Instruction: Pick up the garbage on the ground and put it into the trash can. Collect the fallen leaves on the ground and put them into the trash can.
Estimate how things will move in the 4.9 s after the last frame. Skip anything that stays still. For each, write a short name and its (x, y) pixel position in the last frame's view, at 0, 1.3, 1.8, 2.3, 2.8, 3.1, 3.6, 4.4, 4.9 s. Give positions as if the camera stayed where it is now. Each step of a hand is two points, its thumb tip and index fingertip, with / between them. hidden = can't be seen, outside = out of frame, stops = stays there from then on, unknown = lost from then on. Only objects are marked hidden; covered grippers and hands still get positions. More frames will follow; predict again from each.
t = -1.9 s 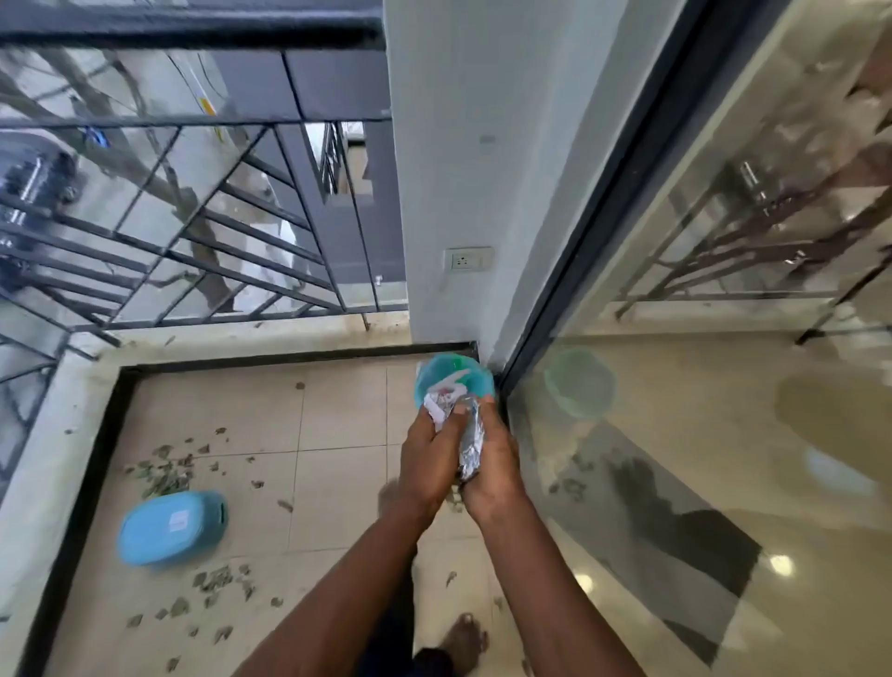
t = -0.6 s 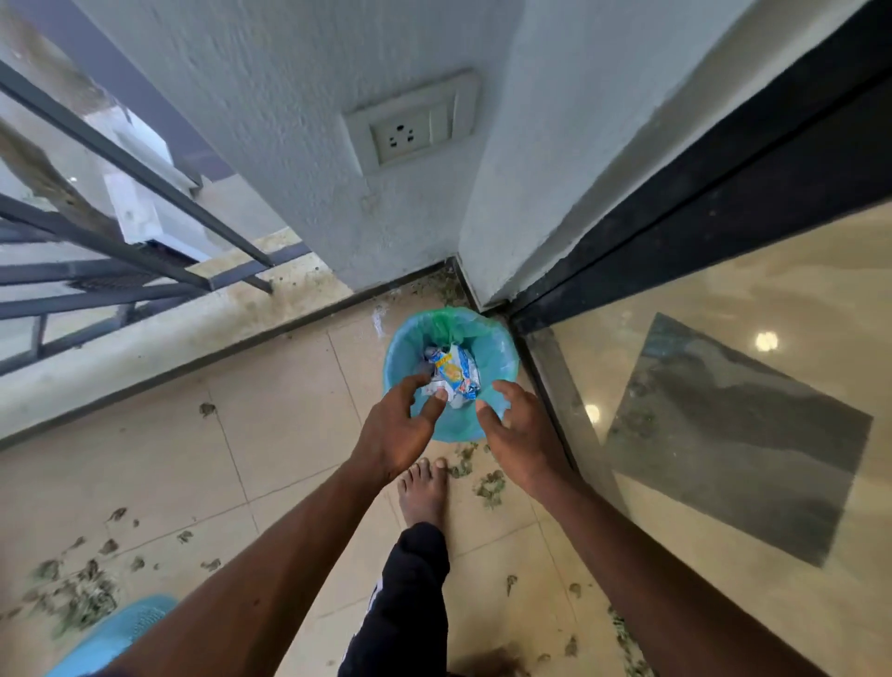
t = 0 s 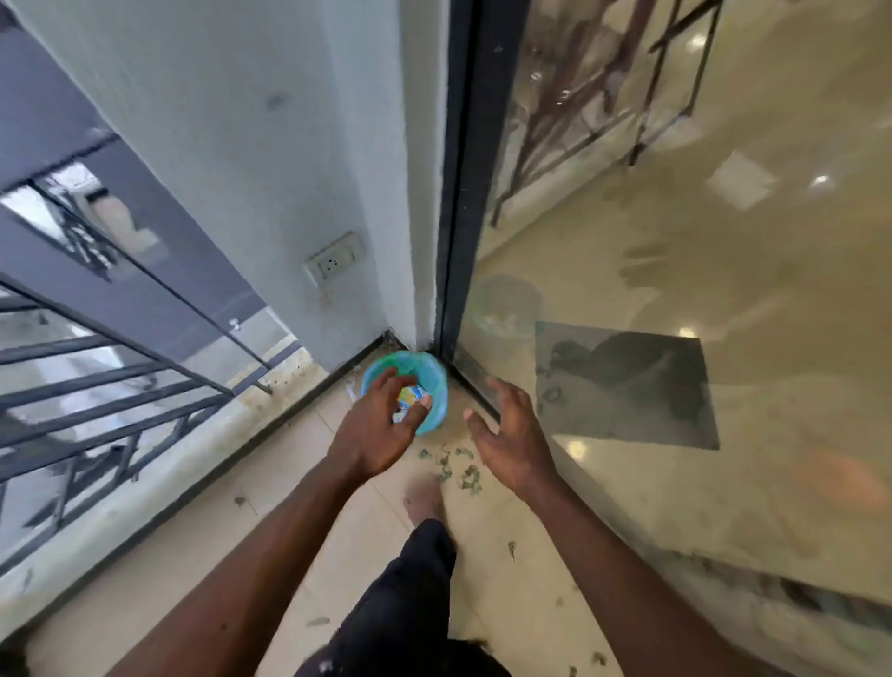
left hand: (431, 396)/(420, 380) outside unknown
right hand: (471, 411)/(489, 377) outside outside unknown

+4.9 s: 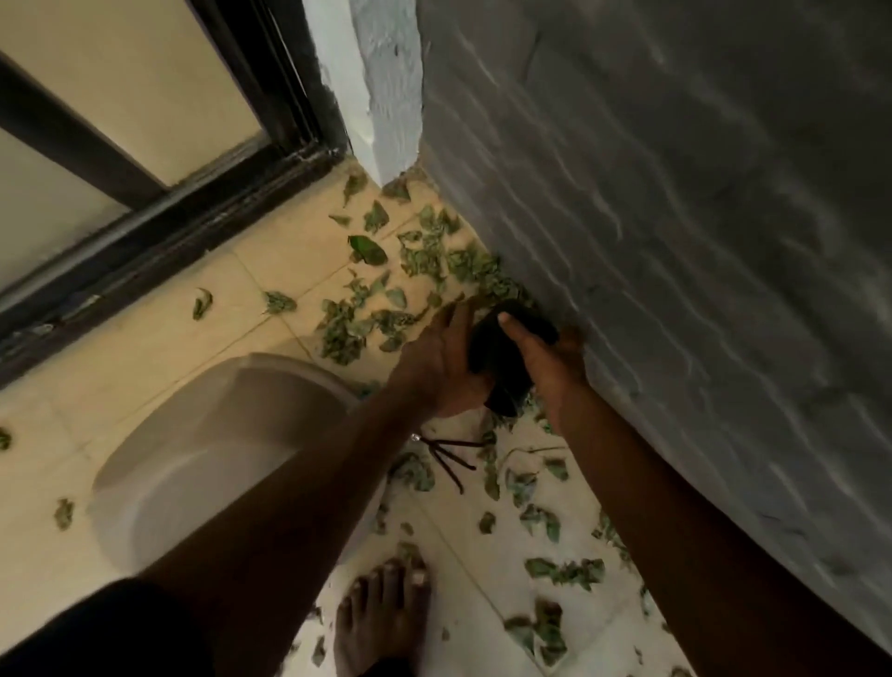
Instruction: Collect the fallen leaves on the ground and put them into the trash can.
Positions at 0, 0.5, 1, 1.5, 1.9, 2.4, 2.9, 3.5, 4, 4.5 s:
small black plastic pot: (507, 356) (301, 230) (248, 239) (233, 242) stops
large handful of dry green leaves: (411, 279) (411, 279) (411, 279) (419, 297) (408, 307) (478, 318) (510, 349) (472, 356) (471, 350) (454, 358)
left hand: (494, 379)/(474, 301) (264, 243)/(278, 225) (229, 223)/(158, 186) (364, 237)/(342, 186) (403, 271)/(380, 214) (482, 275)/(461, 226) (521, 343)/(518, 312) (461, 313)/(451, 279) (446, 319)/(413, 290) (463, 308)/(480, 295)
right hand: (503, 316)/(546, 316) (404, 256)/(409, 252) (334, 235)/(332, 195) (390, 242)/(388, 199) (420, 307)/(421, 275) (500, 355)/(506, 308) (506, 373)/(524, 328) (507, 348)/(490, 305) (484, 385)/(511, 335) (467, 327)/(480, 287)

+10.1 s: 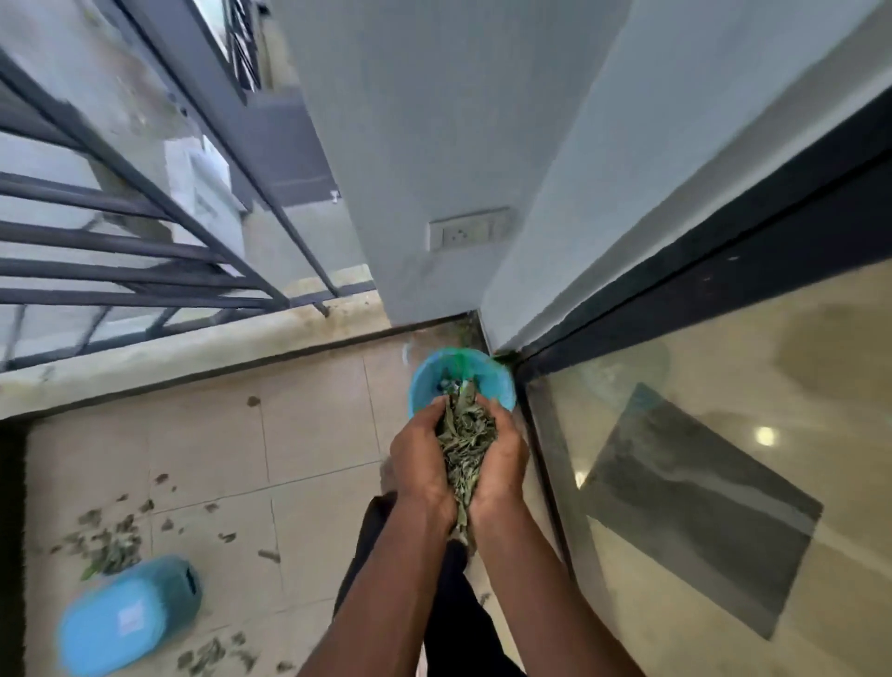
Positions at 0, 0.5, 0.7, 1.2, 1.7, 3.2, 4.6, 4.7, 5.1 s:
large handful of dry green leaves: (464, 436) (456, 396) (450, 393) (450, 393) hidden hidden hidden hidden hidden
left hand: (448, 405)/(463, 403) (434, 376)/(447, 390) (441, 385)/(437, 397) (466, 388)/(461, 363) (580, 654)/(617, 535) unknown

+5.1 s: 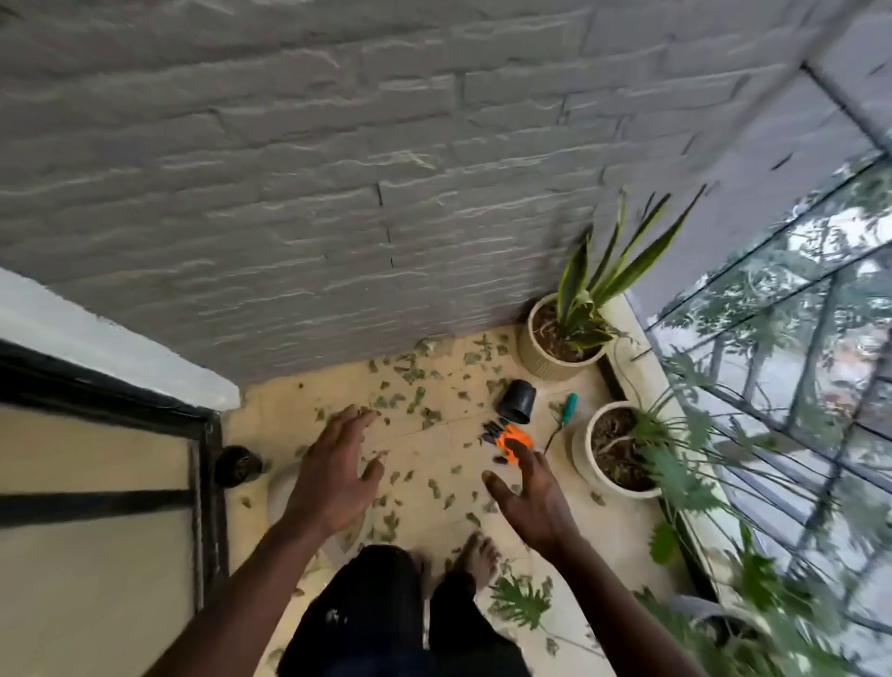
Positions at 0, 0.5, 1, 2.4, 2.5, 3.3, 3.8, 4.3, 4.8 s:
handful of dry green leaves: (415, 381) (415, 381) (415, 381) (463, 366) (464, 364) (471, 370) (471, 372) (465, 379) (461, 384)
left hand: (378, 461)/(373, 412) (401, 390)/(391, 369) (395, 374)/(376, 362) (459, 374)/(463, 359) (458, 371)/(461, 355) (469, 370)/(470, 356) (465, 375)/(464, 357) (473, 355)/(470, 339) (461, 364)/(458, 351)
right hand: (487, 475)/(506, 439) (451, 393)/(470, 378) (464, 376)/(480, 358) (468, 371)/(476, 357) (469, 371)/(478, 358) (486, 364)/(495, 353) (484, 377)/(501, 365) (463, 381)/(476, 351) (459, 386)/(465, 363)

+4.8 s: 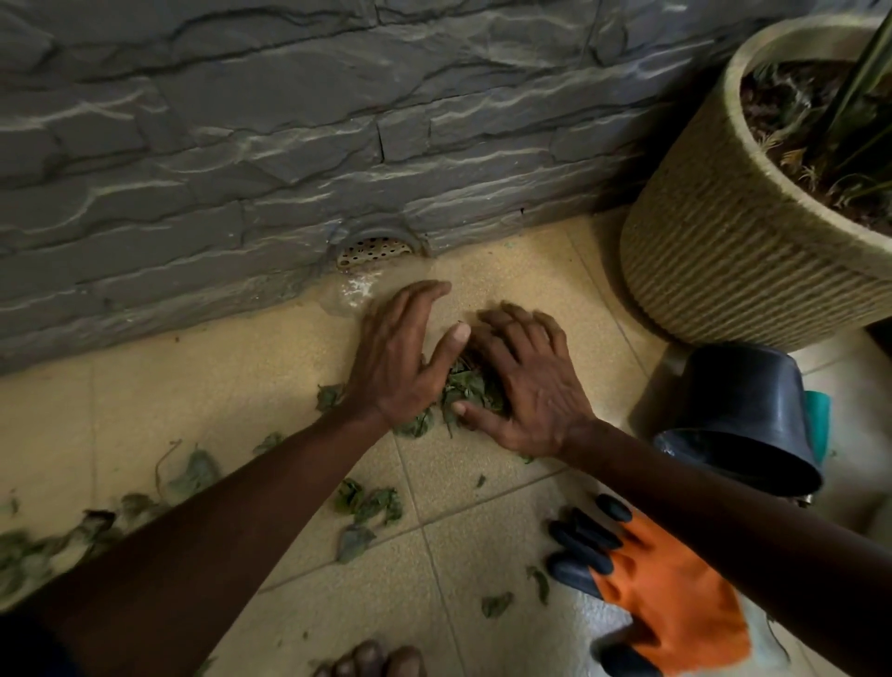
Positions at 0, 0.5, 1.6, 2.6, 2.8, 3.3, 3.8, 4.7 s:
handful of dry green leaves: (464, 388) (495, 346) (487, 306) hidden hidden hidden hidden hidden
left hand: (459, 322)/(447, 285) (476, 321)/(480, 297) (427, 262)/(490, 244) unknown
right hand: (457, 396)/(470, 322) (517, 329)/(499, 314) (615, 260)/(538, 240) unknown

